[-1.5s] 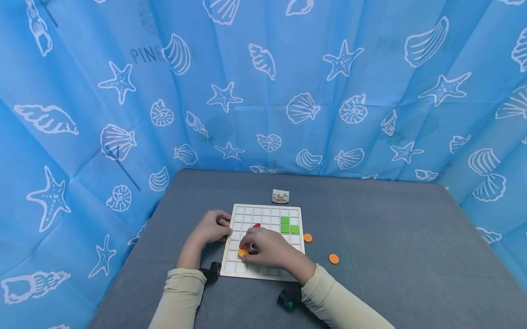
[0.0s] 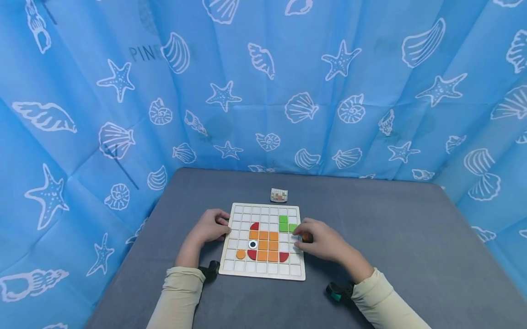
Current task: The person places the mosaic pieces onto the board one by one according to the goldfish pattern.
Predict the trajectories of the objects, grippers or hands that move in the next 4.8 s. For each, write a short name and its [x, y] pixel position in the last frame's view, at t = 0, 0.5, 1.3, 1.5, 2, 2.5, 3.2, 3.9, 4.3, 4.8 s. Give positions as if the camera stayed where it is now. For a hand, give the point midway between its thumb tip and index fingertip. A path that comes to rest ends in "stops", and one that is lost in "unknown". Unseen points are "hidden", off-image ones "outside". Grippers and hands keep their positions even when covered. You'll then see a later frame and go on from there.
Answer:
orange round mosaic piece: [332, 257] [332, 257] [332, 256] [332, 257] [332, 256] [316, 250] [275, 246] [243, 243] [236, 243] [236, 245]
right hand: [299, 241] [317, 243] [327, 252] [329, 256] [330, 258] [316, 252] [276, 249] [243, 246] [236, 247] [241, 246]

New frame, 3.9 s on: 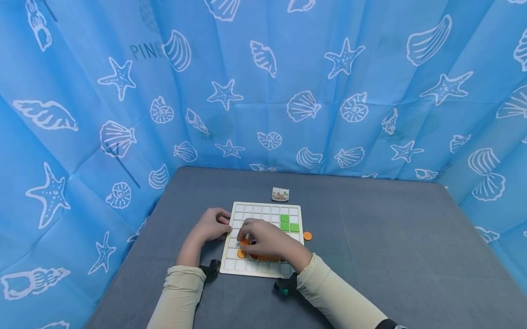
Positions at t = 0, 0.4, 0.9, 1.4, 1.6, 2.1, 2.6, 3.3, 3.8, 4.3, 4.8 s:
orange round mosaic piece: [245, 242] [237, 242] [237, 244] [234, 242] stops
orange round mosaic piece: [307, 236] [307, 236] [307, 236] [307, 236] [307, 236] [307, 236] [307, 236] [307, 236] [307, 236] [308, 233] [285, 226]
right hand: [244, 246] [237, 246] [242, 245] [239, 244] [239, 243] [245, 241] [290, 233] [314, 235] [312, 237] [313, 235] [288, 228]

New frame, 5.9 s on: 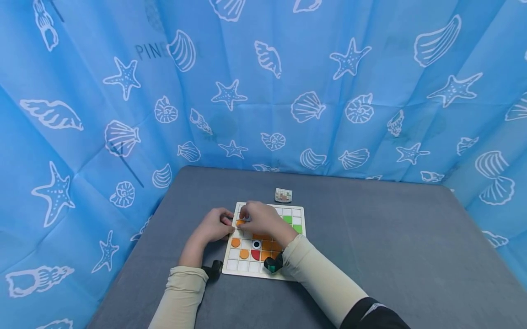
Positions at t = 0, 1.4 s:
right hand: [244, 224] [296, 223]

